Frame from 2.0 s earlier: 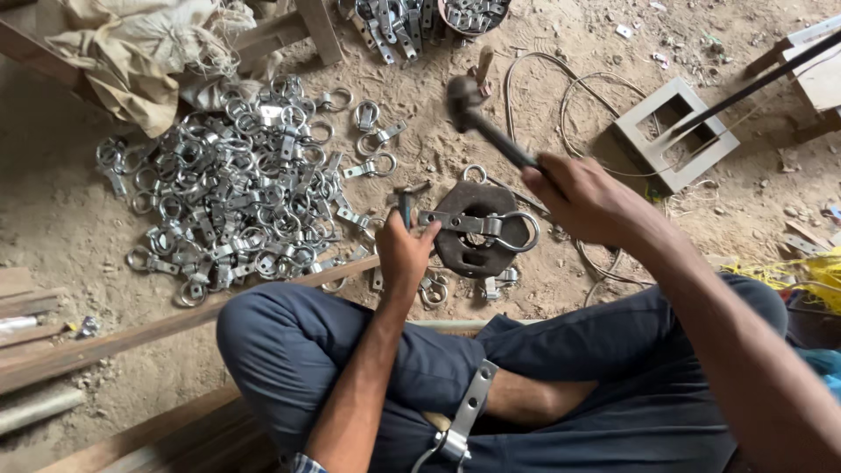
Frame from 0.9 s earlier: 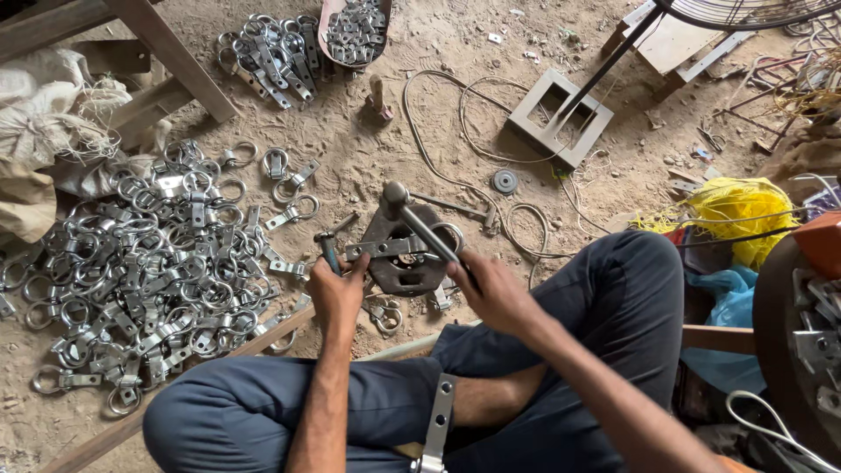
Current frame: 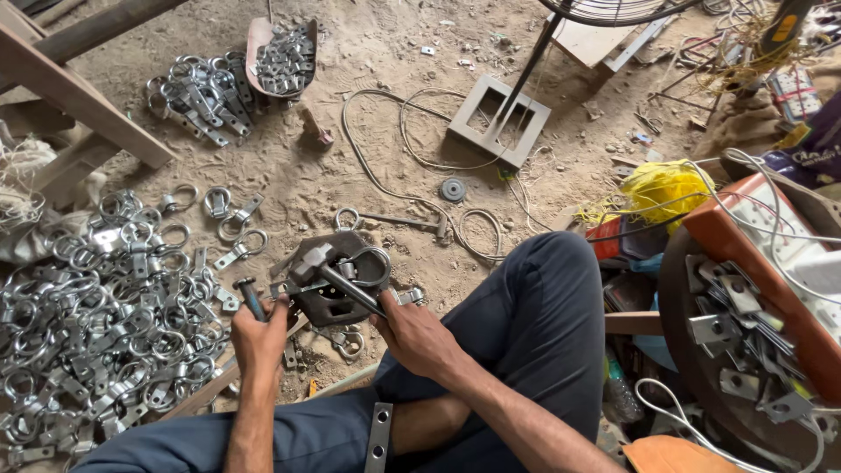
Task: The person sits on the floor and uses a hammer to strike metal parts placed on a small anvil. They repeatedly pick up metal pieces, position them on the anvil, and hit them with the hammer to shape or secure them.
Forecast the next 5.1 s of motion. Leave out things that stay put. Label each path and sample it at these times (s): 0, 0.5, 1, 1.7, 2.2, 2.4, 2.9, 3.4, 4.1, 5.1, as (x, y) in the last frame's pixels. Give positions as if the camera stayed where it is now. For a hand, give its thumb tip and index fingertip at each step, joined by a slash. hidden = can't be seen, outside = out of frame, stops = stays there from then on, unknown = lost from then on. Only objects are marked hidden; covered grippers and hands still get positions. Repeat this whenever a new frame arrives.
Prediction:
left hand: (284, 299)/(275, 317) (286, 298)/(278, 314) (285, 300)/(276, 315) (287, 300)/(277, 316) (286, 301)/(277, 316) (287, 301)/(277, 317) (287, 302)/(279, 318) (286, 304)/(277, 319) (284, 307)/(275, 320) (254, 298)/(270, 308)
right hand: (372, 320)/(386, 310) (371, 320)/(386, 311) (370, 326)/(383, 314) (372, 329)/(386, 315) (372, 328)/(384, 315) (371, 328)/(384, 316) (373, 328)/(386, 316) (371, 328)/(384, 316) (370, 330)/(382, 319) (388, 328)/(384, 305)

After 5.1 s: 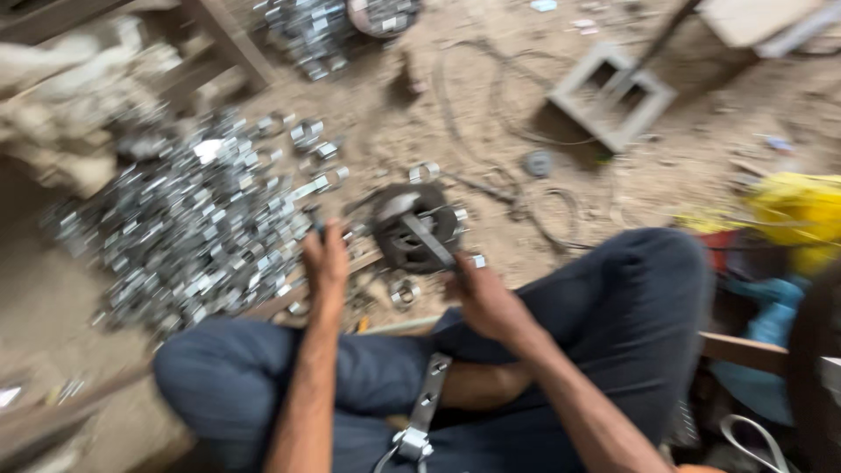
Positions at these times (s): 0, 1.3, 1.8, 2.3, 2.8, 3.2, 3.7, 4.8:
hammer with dark metal handle: (426, 236) (447, 222) (444, 219) (431, 237) (419, 229) (454, 172) (467, 248) (478, 269)
steel ring with flat bracket: hidden (401, 231) (405, 227) (406, 230) (408, 226) (415, 231) (418, 233) (405, 232)
blue-marked steel punch: (319, 226) (334, 222) (335, 212) (357, 201) (395, 194) (404, 198) (401, 198) (378, 190)
left hand: (333, 219)/(344, 232) (360, 223)/(352, 219) (361, 217)/(356, 215) (368, 214)/(360, 208) (383, 212)/(373, 206) (389, 215)/(376, 201) (391, 211)/(381, 199) (373, 210)/(362, 194)
right hand: (454, 280)/(454, 257) (462, 262)/(453, 263) (463, 258)/(458, 268) (450, 266)/(442, 280) (439, 266)/(433, 286) (487, 241)/(477, 255) (497, 283)/(477, 301) (500, 297)/(489, 319)

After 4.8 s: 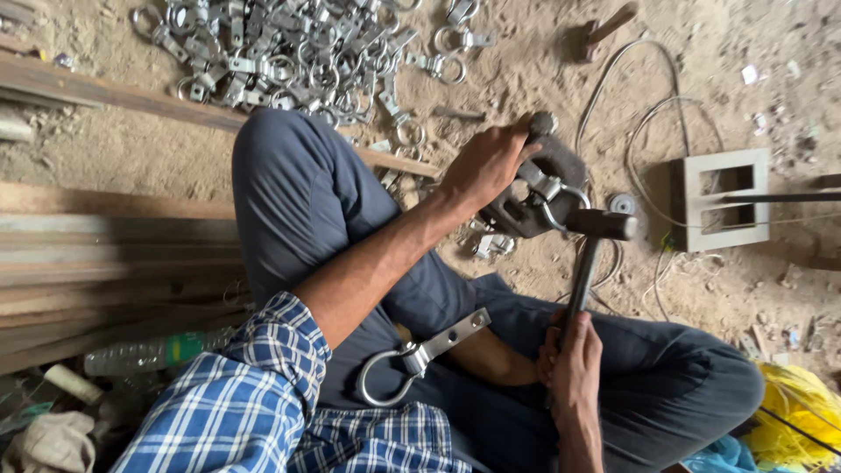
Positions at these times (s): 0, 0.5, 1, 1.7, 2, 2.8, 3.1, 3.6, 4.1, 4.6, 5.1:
hammer with dark metal handle: (585, 273) (587, 209) (595, 287) (607, 248) (622, 214) (591, 301) (588, 295) (586, 307) (591, 302) (597, 288) (562, 237)
steel ring with flat bracket: (545, 188) (542, 197) (552, 183) (547, 196) (552, 194) (548, 180) (548, 180) (536, 180) (636, 114) (525, 175) (522, 172)
blue-marked steel punch: (540, 127) (550, 152) (515, 103) (542, 153) (550, 152) (398, 332) (383, 405) (358, 403) stops
left hand: (532, 144)/(530, 120) (539, 161)/(538, 142) (527, 125)/(519, 128) (538, 163)/(534, 134) (537, 162)/(535, 138) (379, 340)/(370, 327) (360, 425)/(351, 395) (540, 242)/(556, 221) (628, 99)/(614, 102) (489, 156)/(488, 148) (492, 160)/(482, 146)
right hand: (588, 313)/(553, 320) (613, 269)/(592, 276) (600, 324)/(564, 333) (617, 303)/(591, 326) (589, 275)/(600, 260) (590, 335)/(560, 349) (586, 332)/(556, 346) (592, 338)/(554, 353) (597, 334)/(557, 347) (600, 332)/(562, 344) (568, 280)/(550, 288)

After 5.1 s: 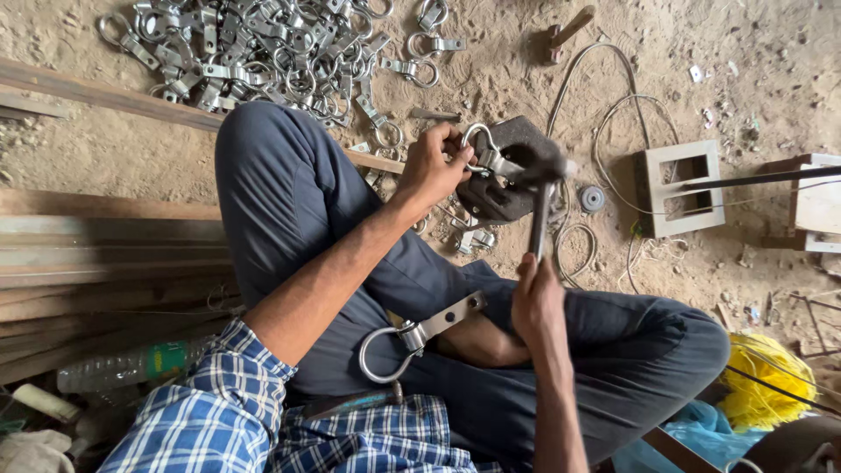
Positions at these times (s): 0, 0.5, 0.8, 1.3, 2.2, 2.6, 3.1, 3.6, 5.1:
hammer with dark metal handle: (540, 218) (738, 188) (586, 222) (564, 250) (566, 245) (569, 244) (641, 181) (610, 211) (698, 182)
steel ring with flat bracket: (497, 160) (500, 158) (498, 147) (511, 150) (530, 135) (496, 161) (497, 159) (500, 164) (492, 165)
left hand: (467, 152)/(457, 139) (470, 144)/(460, 135) (470, 147)/(460, 131) (482, 143)/(480, 144) (510, 152)/(512, 145) (459, 159)/(459, 167) stops
right hand: (549, 258)/(533, 269) (649, 249)/(626, 256) (567, 263)/(549, 275) (559, 292)/(572, 280) (561, 291)/(567, 276) (566, 289)/(593, 257) (577, 252)/(592, 230) (605, 274)/(636, 225) (604, 249)/(595, 248)

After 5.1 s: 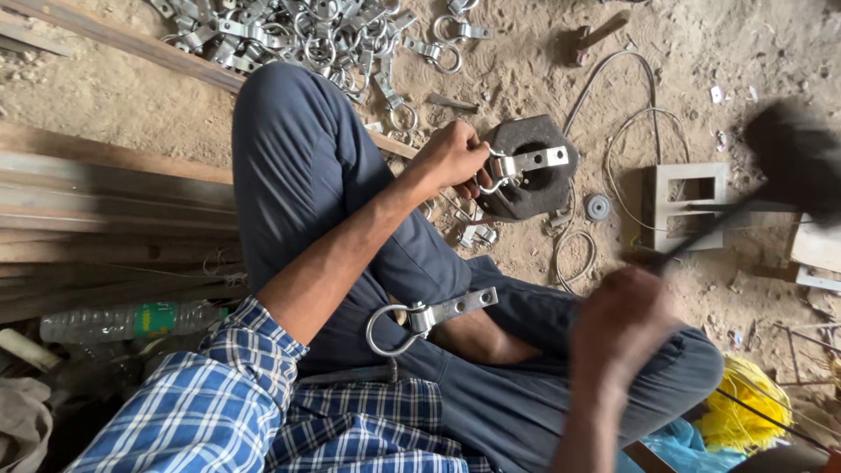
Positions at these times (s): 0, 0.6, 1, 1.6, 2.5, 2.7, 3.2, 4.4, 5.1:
hammer with dark metal handle: (729, 213) (761, 205) (569, 214) (751, 214) (573, 253) (635, 233) (572, 228) (562, 255) (546, 217)
left hand: (484, 152)/(482, 162) (492, 153)/(486, 167) (492, 159)/(486, 173) (494, 158)/(488, 170) (491, 159)/(495, 150) (471, 148)/(478, 147) (475, 155)/(474, 157) (510, 152)/(499, 143) (491, 134)/(484, 145)
right hand: (622, 266)/(610, 264) (690, 271)/(667, 272) (542, 256)/(540, 271) (678, 277)/(643, 279) (568, 293)/(543, 305) (608, 285)/(588, 289) (559, 263)/(546, 273) (556, 296)/(540, 309) (546, 261)/(543, 268)

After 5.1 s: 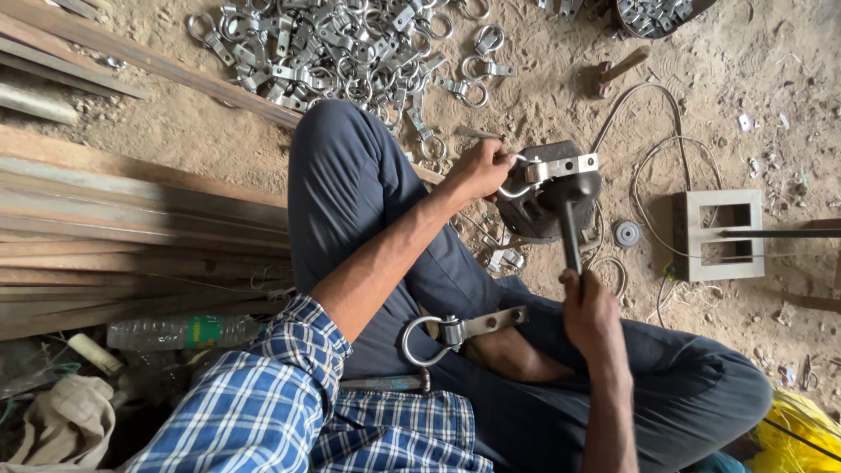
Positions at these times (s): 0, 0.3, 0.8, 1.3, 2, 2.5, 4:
hammer with dark metal handle: (569, 234) (561, 237) (557, 238) (650, 241) (571, 244) (563, 244) (585, 225)
steel ring with flat bracket: (544, 171) (544, 174) (542, 175) (537, 190) (519, 186) (502, 171) (512, 136)
left hand: (513, 156)/(506, 167) (514, 161)/(507, 173) (508, 164)/(504, 170) (504, 167)/(496, 170) (491, 165)/(486, 163) (469, 150)/(470, 146) (499, 142)/(500, 147)
right hand: (571, 276)/(568, 284) (550, 279)/(561, 287) (554, 278)/(547, 288) (618, 296)/(606, 300) (566, 285)/(553, 289) (558, 284)/(549, 289) (577, 264)/(561, 277)

